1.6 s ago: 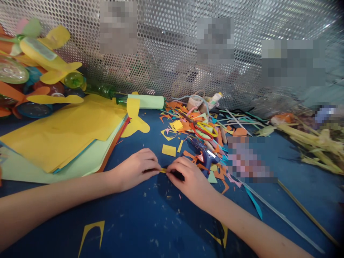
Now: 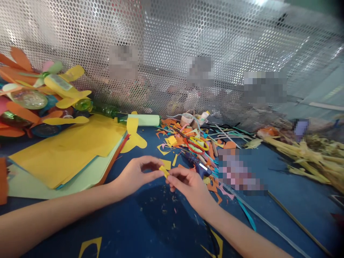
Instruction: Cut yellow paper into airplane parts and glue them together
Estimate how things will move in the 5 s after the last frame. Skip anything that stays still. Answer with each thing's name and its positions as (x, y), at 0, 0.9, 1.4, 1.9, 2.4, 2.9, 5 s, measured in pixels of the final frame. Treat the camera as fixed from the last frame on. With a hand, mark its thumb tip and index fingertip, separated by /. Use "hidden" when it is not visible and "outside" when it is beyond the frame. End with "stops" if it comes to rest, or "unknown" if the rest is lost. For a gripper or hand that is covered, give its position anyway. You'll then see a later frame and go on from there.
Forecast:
small yellow paper piece: (164, 172) (164, 172) (163, 174) (159, 168) (161, 172) (160, 170) (159, 169)
blue hot glue gun: (198, 165) (198, 165) (198, 165) (195, 162) (200, 169) (210, 177) (187, 182)
left hand: (164, 173)/(163, 168) (163, 174)/(165, 174) (163, 174)/(163, 174) (159, 164)/(160, 167) stops
right hand: (168, 176)/(166, 178) (167, 179)/(164, 176) (164, 181)/(162, 181) (194, 169)/(206, 179) (200, 179)/(201, 183) (198, 183)/(196, 184) (179, 190)/(182, 197)

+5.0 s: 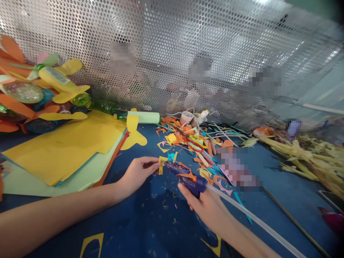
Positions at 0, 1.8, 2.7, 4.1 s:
small yellow paper piece: (161, 166) (158, 162) (166, 176) (169, 185)
blue hot glue gun: (189, 178) hidden (198, 164) (198, 164)
left hand: (161, 164)/(163, 164) (159, 159)/(159, 158) (168, 172)/(166, 172) (172, 186)/(172, 184)

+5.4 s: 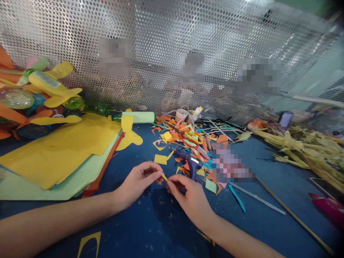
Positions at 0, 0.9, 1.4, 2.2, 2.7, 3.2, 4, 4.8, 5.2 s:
small yellow paper piece: (164, 178) (175, 160) hidden hidden hidden hidden hidden hidden hidden
small yellow paper piece: (161, 159) (161, 159) (159, 163) (160, 169) stops
left hand: (163, 172)/(163, 173) (156, 165)/(161, 158) (158, 166)/(160, 167) (157, 172)/(157, 174) (156, 171)/(159, 174) (155, 172)/(159, 175) (157, 173)/(157, 174) (155, 168)/(156, 168) (158, 172)/(158, 172)
right hand: (170, 183)/(167, 186) (179, 161)/(174, 160) (163, 162)/(164, 160) (166, 172)/(166, 175) (167, 172)/(167, 174) (167, 173)/(163, 173) (164, 171)/(164, 173) (166, 170)/(166, 172) (167, 169)/(168, 172)

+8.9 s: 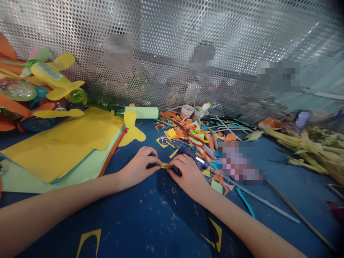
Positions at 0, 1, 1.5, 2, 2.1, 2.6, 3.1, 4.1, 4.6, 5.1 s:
small yellow paper piece: (164, 166) (164, 165) (165, 165) (164, 164) (164, 164) (167, 168) (170, 180) (164, 165) (164, 165) (163, 167)
left hand: (160, 167)/(162, 167) (161, 167)/(165, 167) (161, 166)/(164, 167) (161, 166)/(164, 167) (160, 166)/(164, 165) (162, 166)/(164, 166) (155, 183)/(163, 179) (165, 167)/(165, 167) (164, 167)/(165, 164) (163, 166)/(164, 167)
right hand: (170, 169)/(169, 169) (171, 167)/(168, 169) (170, 167)/(168, 168) (171, 166)/(166, 166) (171, 166)/(167, 166) (172, 164)/(168, 162) (167, 175)/(165, 183) (166, 169)/(165, 178) (166, 172)/(163, 177) (201, 177)/(204, 182)

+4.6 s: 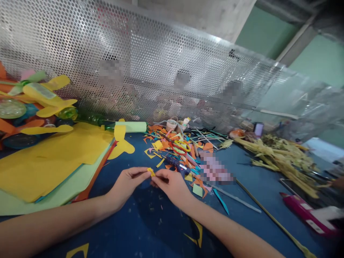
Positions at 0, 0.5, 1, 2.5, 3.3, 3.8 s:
small yellow paper piece: (151, 172) (150, 174) (156, 187) (147, 170) stops
blue hot glue gun: (179, 166) (179, 166) (179, 168) (175, 177) (173, 178) (172, 179)
left hand: (151, 173)/(152, 171) (150, 173)/(152, 174) (156, 185)/(157, 187) (148, 168)/(149, 167) stops
right hand: (153, 178)/(151, 182) (183, 180)/(187, 186) (179, 179)/(184, 183) (167, 182)/(168, 191) unknown

